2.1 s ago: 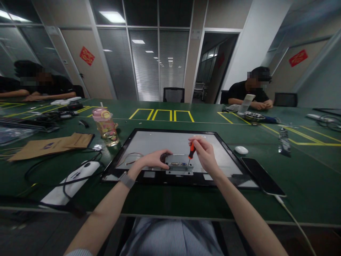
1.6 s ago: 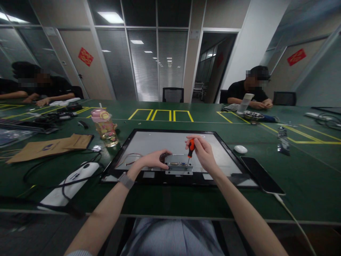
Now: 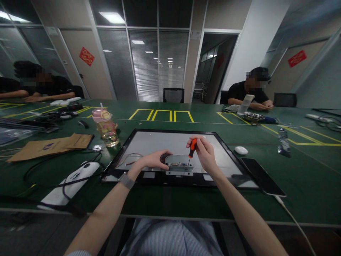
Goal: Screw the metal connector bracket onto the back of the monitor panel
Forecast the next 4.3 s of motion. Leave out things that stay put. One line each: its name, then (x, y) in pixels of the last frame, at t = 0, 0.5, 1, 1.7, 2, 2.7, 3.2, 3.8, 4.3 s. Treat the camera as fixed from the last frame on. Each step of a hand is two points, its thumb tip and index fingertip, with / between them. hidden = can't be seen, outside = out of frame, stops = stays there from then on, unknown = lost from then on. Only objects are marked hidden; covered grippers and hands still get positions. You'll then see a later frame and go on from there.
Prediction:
right hand: (197, 140)/(191, 139) (192, 144)/(189, 142) (194, 145)/(188, 141) (190, 147)/(187, 140) (195, 145)/(189, 140) (192, 144)/(190, 143) (196, 140)/(193, 140) (196, 141)/(191, 143) (192, 144)/(193, 143)

